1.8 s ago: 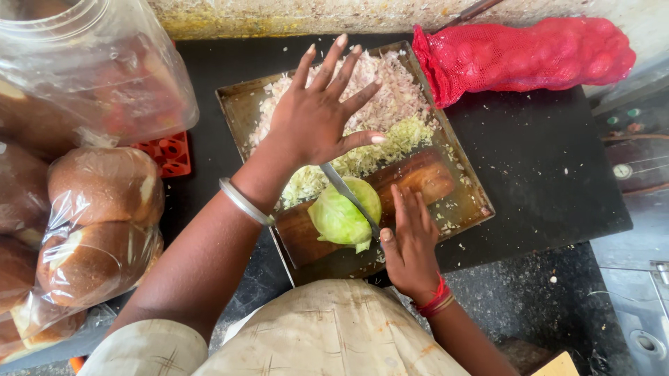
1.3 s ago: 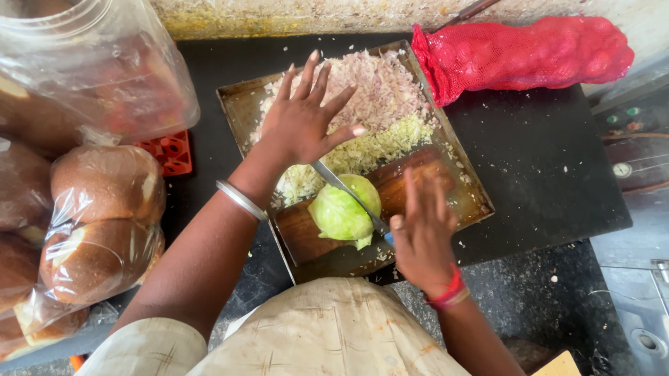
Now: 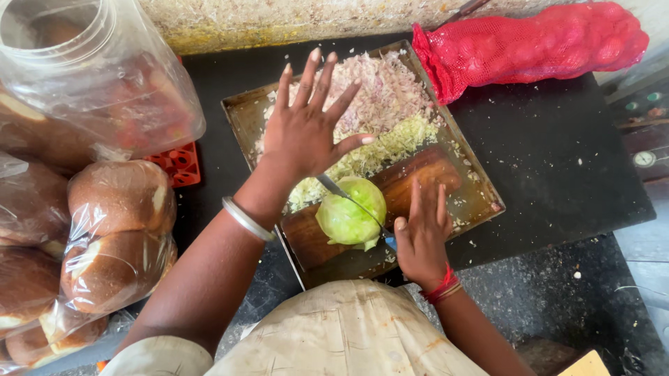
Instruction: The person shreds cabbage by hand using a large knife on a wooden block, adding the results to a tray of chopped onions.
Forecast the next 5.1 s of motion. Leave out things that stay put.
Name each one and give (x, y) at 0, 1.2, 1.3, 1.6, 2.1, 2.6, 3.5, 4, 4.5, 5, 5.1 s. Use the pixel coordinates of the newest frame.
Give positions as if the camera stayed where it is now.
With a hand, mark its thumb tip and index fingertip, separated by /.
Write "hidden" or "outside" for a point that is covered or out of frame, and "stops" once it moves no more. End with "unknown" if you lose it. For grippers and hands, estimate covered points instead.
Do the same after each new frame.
long knife with blue handle: (351, 200) (351, 195) (347, 196) (346, 200) (343, 195) (343, 194) (339, 200) (336, 198) (326, 199) stops
left hand: (365, 141)/(355, 87) (342, 138)/(322, 97) (339, 142)/(318, 101) (346, 145)/(327, 103) (347, 147)/(330, 107) (346, 152)/(327, 114) (335, 147)/(326, 112) (333, 142)/(322, 107) (326, 143)/(321, 112) (306, 147)/(297, 122) (304, 164)/(292, 130)
right hand: (399, 215)/(418, 175) (415, 188)/(448, 147) (405, 188)/(435, 146) (403, 192)/(437, 153) (401, 193)/(436, 150) (398, 189)/(433, 149) (390, 191)/(425, 151) (391, 186)/(425, 147) (395, 175)/(421, 135) (419, 173)/(432, 143) (415, 184)/(417, 165)

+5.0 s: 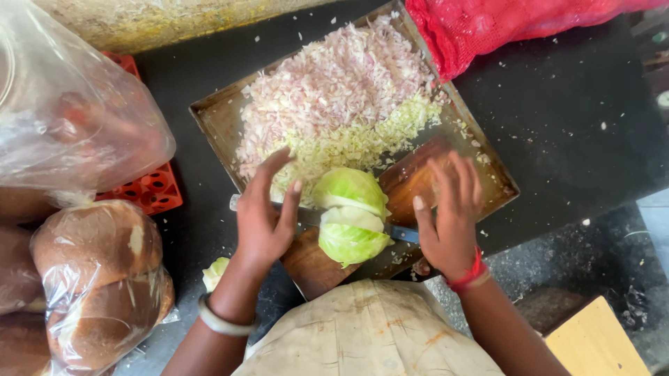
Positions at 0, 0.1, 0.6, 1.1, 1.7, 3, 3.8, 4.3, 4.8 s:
long knife with blue handle: (324, 218) (324, 218) (324, 218) (324, 218) (324, 218) (345, 217) (354, 211) (360, 202) (383, 192)
green cabbage: (352, 236) (352, 236) (360, 243) (360, 250) (362, 255) (374, 286) (351, 271) (352, 281) (337, 269)
green cabbage half: (351, 189) (351, 189) (343, 191) (329, 187) (432, 154) (469, 181) stops
pale inner cabbage wedge: hidden hidden hidden (350, 223) (363, 225) (350, 206) stops
left hand: (296, 183)/(282, 152) (296, 204)/(278, 166) (352, 247)/(310, 210) (355, 256)/(301, 219) (362, 263)/(299, 214) (353, 304)/(371, 280) (340, 295)/(355, 267) (362, 309)/(330, 278) (337, 274)/(289, 231)
right hand: (420, 195)/(431, 162) (416, 208)/(417, 186) (369, 197)/(374, 157) (337, 193)/(332, 166) (449, 145)/(430, 126) (410, 254)/(399, 235) (419, 249)/(409, 222) (420, 249)/(413, 254) (422, 253)/(425, 257)

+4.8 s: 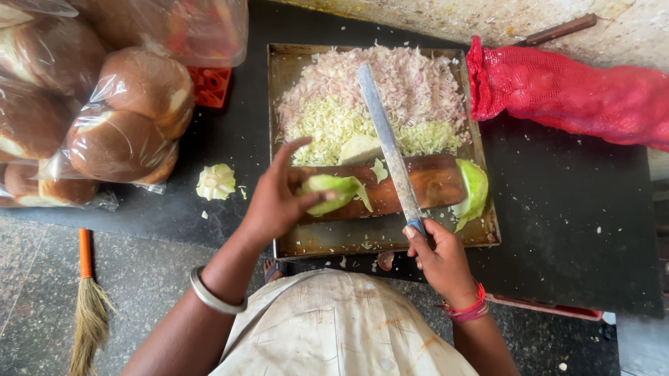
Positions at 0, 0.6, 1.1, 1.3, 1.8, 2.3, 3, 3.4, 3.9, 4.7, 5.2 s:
long knife with blue handle: (398, 170) (393, 168) (407, 161) (407, 163) (405, 163) (393, 165) (420, 170) (435, 173) (394, 169) (375, 169) (370, 177)
green cabbage: (330, 194) (324, 174) (337, 182) (359, 205) (345, 185) (337, 188) (341, 197) (351, 191) (352, 189) (345, 198) (347, 193)
left hand: (329, 196)/(308, 142) (321, 180)/(331, 147) (344, 186)/(349, 162) (340, 196)/(366, 176) (321, 182)/(326, 167) (336, 220)/(333, 187) (333, 194)/(371, 199) (364, 196)/(327, 176) (346, 202)/(349, 176) (340, 220)/(352, 196) (351, 210)/(354, 190)
right hand: (408, 233)/(407, 241) (407, 234)/(409, 240) (415, 228)/(414, 235) (415, 227)/(415, 233) (415, 227)/(416, 232) (404, 228)/(408, 234) (425, 232)/(425, 234) (434, 241)/(432, 243) (408, 236)/(417, 238) (404, 233)/(408, 225) (397, 242)/(412, 224)

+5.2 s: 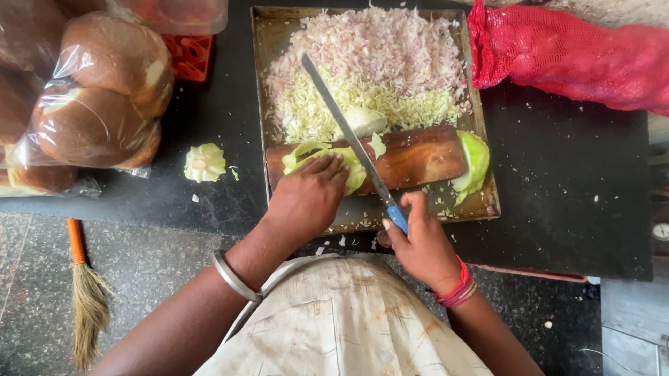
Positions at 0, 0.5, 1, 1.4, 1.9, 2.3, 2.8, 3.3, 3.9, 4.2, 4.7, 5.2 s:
long knife with blue handle: (361, 154) (364, 154) (371, 173) (365, 142) (358, 162) (362, 139) (352, 155) (346, 154) (345, 156) (342, 151) (346, 157) (345, 149)
left hand: (341, 188)/(344, 168) (337, 191)/(345, 167) (338, 192)/(346, 169) (346, 191)/(345, 168) (349, 196)/(343, 180) (350, 189)/(344, 169) (348, 196)/(334, 183) (348, 192)/(331, 182) (334, 189)/(330, 169) (337, 188)/(324, 180) (327, 186)/(322, 182) (333, 184)/(321, 175)
right hand: (389, 220)/(404, 201) (384, 222)/(394, 212) (394, 233)/(405, 221) (388, 214)/(401, 211) (377, 223)/(390, 214) (381, 211)/(396, 206) (367, 206)/(382, 205) (364, 213)/(378, 207) (365, 216)/(379, 212) (359, 208)/(373, 204) (359, 215)/(374, 209) (365, 211)/(379, 208)

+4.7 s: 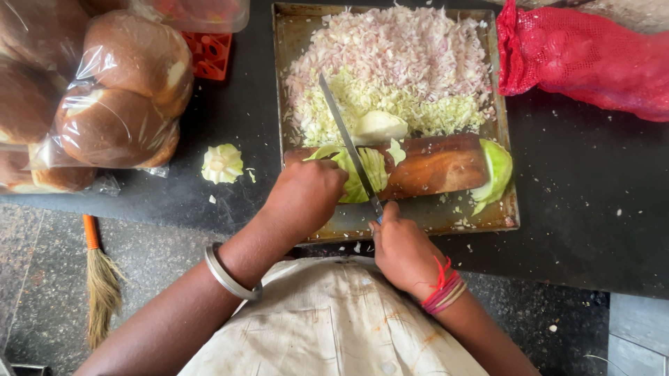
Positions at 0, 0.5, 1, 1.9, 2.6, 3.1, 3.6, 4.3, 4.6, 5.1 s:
long knife with blue handle: (358, 163) (358, 155) (359, 160) (359, 148) (350, 139) (349, 151) (343, 151) (341, 147) (350, 149) (352, 163)
green cabbage: (359, 172) (358, 170) (365, 169) (365, 170) (361, 169) (358, 159) (352, 154) (363, 171) (365, 168) (357, 166)
left hand: (338, 193)/(333, 189) (344, 192)/(333, 182) (327, 194)/(332, 192) (340, 189)/(331, 185) (334, 186)/(334, 181) (332, 179)/(331, 172) (328, 175)/(327, 168) (334, 188)/(335, 179) (336, 184)/(327, 176) (326, 185)/(327, 164)
right hand: (370, 222)/(385, 217) (376, 219)/(391, 216) (371, 212)/(384, 210) (373, 215)/(388, 212) (366, 210)/(381, 210) (359, 213)/(376, 213) (357, 213)/(376, 215) (347, 206)/(363, 206) (359, 215)/(374, 215) (356, 224)/(374, 229)

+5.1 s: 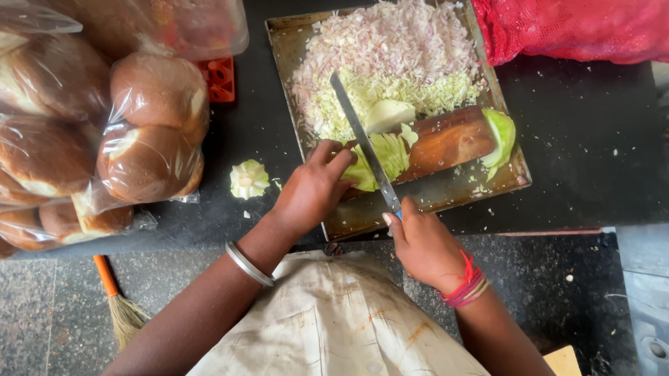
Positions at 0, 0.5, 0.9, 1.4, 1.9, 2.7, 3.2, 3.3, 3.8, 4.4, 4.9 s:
long knife with blue handle: (371, 158) (364, 171) (351, 150) (354, 157) (350, 159) (348, 159) (345, 161) (346, 157) (372, 154) (361, 157) (365, 163)
left hand: (351, 183)/(348, 163) (350, 183)/(346, 173) (349, 184)/(345, 175) (348, 175)/(346, 171) (338, 176)/(344, 176) (341, 171)/(340, 166) (337, 173)/(340, 167) (340, 170)/(343, 165) (345, 173)/(344, 167) (353, 173)/(352, 162) (352, 179)/(353, 175)
right hand: (387, 216)/(403, 218) (380, 222)/(396, 222) (364, 203)/(378, 205) (367, 212)/(383, 211) (366, 214)/(382, 214) (357, 214)/(375, 212) (360, 216)/(378, 213) (355, 213)/(372, 211) (381, 208)/(396, 213) (376, 208)/(393, 205) (380, 210)/(397, 210)

